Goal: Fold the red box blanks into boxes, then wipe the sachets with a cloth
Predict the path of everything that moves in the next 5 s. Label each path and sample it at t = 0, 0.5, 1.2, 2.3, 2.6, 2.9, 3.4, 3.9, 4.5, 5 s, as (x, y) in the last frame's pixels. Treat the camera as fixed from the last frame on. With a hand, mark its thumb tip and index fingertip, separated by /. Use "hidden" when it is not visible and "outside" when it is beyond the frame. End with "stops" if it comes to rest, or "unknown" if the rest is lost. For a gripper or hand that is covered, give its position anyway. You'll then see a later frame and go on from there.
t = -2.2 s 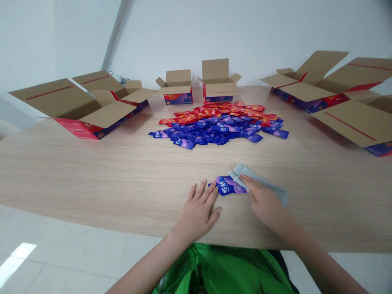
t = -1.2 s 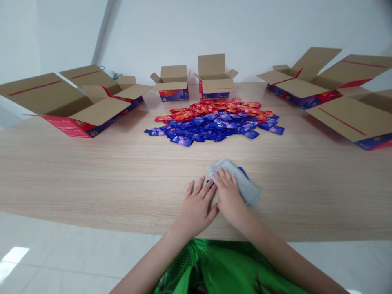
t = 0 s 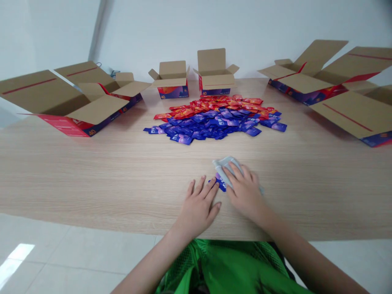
light grey cloth: (235, 173) (256, 172) (253, 170) (248, 174) (235, 175) (226, 176) (238, 176) (249, 176) (235, 177) (252, 176)
blue sachet: (224, 181) (230, 178) hidden (229, 181) (224, 182) (241, 174) (224, 182) (228, 180) (236, 177) (230, 180)
right hand: (229, 183)/(223, 168) (248, 177)/(242, 163) (252, 175)/(244, 161) (235, 179)/(236, 166) (230, 183)/(226, 169) (223, 186)/(218, 172) (231, 187)/(225, 172) (236, 184)/(234, 169) (231, 189)/(225, 174) (241, 186)/(237, 170)

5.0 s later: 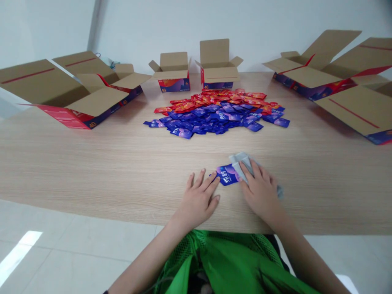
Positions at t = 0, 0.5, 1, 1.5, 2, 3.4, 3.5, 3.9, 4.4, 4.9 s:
light grey cloth: (251, 171) (233, 172) (233, 171) (253, 170) (248, 169) (237, 144) (229, 145) (230, 145) (234, 145) (246, 147)
blue sachet: (229, 174) (244, 168) (236, 171) (229, 174) (228, 174) (222, 146) (218, 149) (219, 149) (221, 149) (225, 147)
left hand: (218, 197)/(221, 179) (219, 198)/(220, 179) (219, 198)/(220, 179) (219, 198)/(221, 179) (218, 198)/(220, 179) (217, 166)/(217, 150) (217, 166)/(217, 150) unknown
right hand: (239, 181)/(236, 165) (229, 184)/(226, 168) (230, 183)/(223, 168) (239, 176)/(237, 162) (238, 178)/(235, 163) (227, 149)/(226, 139) (223, 152)/(220, 141) (222, 152)/(220, 141) (227, 153)/(223, 143) (236, 149)/(233, 140)

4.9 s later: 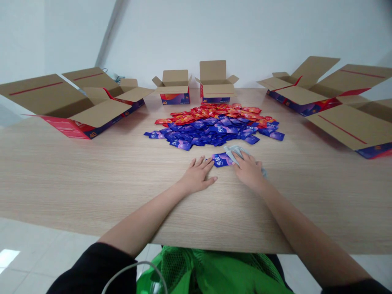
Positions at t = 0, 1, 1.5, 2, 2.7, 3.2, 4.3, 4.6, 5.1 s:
light grey cloth: (244, 159) (240, 157) (239, 148) (232, 157) (226, 160) (229, 159) (240, 157) (235, 157) (237, 157)
right hand: (234, 161)/(232, 152) (232, 164)/(228, 154) (237, 158)/(232, 144) (226, 165)/(221, 155) (224, 167)/(217, 156) (226, 166)/(220, 155) (231, 162)/(231, 152) (227, 163)/(224, 153) (230, 162)/(227, 152)

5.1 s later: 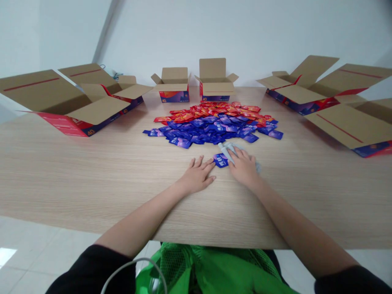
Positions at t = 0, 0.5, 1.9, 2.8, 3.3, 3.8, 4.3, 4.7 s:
right hand: (229, 160)/(227, 150) (231, 159)/(229, 149) (232, 161)/(231, 150) (233, 161)/(230, 151) (237, 160)/(234, 151) (238, 160)/(234, 152) (234, 163)/(228, 156) (237, 162)/(232, 154)

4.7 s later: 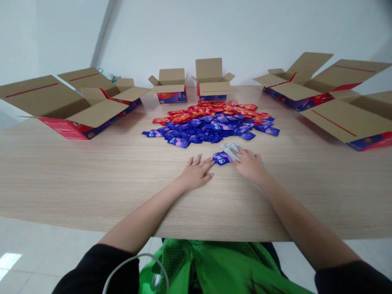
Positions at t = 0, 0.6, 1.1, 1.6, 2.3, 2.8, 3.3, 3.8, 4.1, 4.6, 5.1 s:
light grey cloth: (239, 154) (241, 140) (241, 154) (243, 154) (237, 155) (241, 150) (238, 154) (223, 157) (234, 158) (220, 159) (241, 155)
blue sachet: (223, 158) (229, 161) (225, 162) (226, 162) (224, 163) (229, 162) (227, 162) (218, 165) (224, 166) (240, 161) (228, 164)
left hand: (213, 176)/(215, 161) (213, 177)/(217, 165) (214, 180)/(217, 166) (215, 180)/(218, 166) (216, 177)/(219, 166) (224, 168)/(218, 158) (215, 166)/(218, 168) (217, 177)/(217, 176) (219, 180)/(221, 169) (225, 182)/(219, 168) (221, 178)/(218, 166)
right hand: (234, 159)/(230, 152) (242, 149)/(237, 139) (231, 157)/(232, 149) (233, 157)/(232, 149) (231, 159)/(227, 151) (245, 159)/(243, 141) (241, 163)/(234, 151) (223, 163)/(219, 151) (227, 164)/(226, 154) (219, 165)/(214, 155) (235, 161)/(234, 151)

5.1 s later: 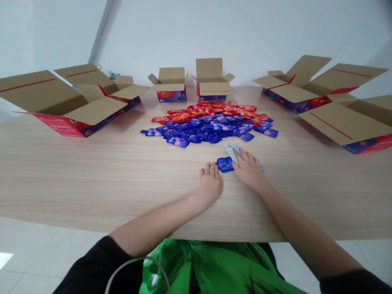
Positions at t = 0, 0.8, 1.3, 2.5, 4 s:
light grey cloth: (239, 156) (236, 156) (218, 158) (239, 154) (221, 159)
blue sachet: (227, 164) (224, 164) (237, 160) (225, 163) (237, 159)
right hand: (234, 161)/(232, 151) (231, 162)/(230, 152) (215, 167)/(210, 157) (233, 159)/(233, 150) (218, 167)/(212, 157)

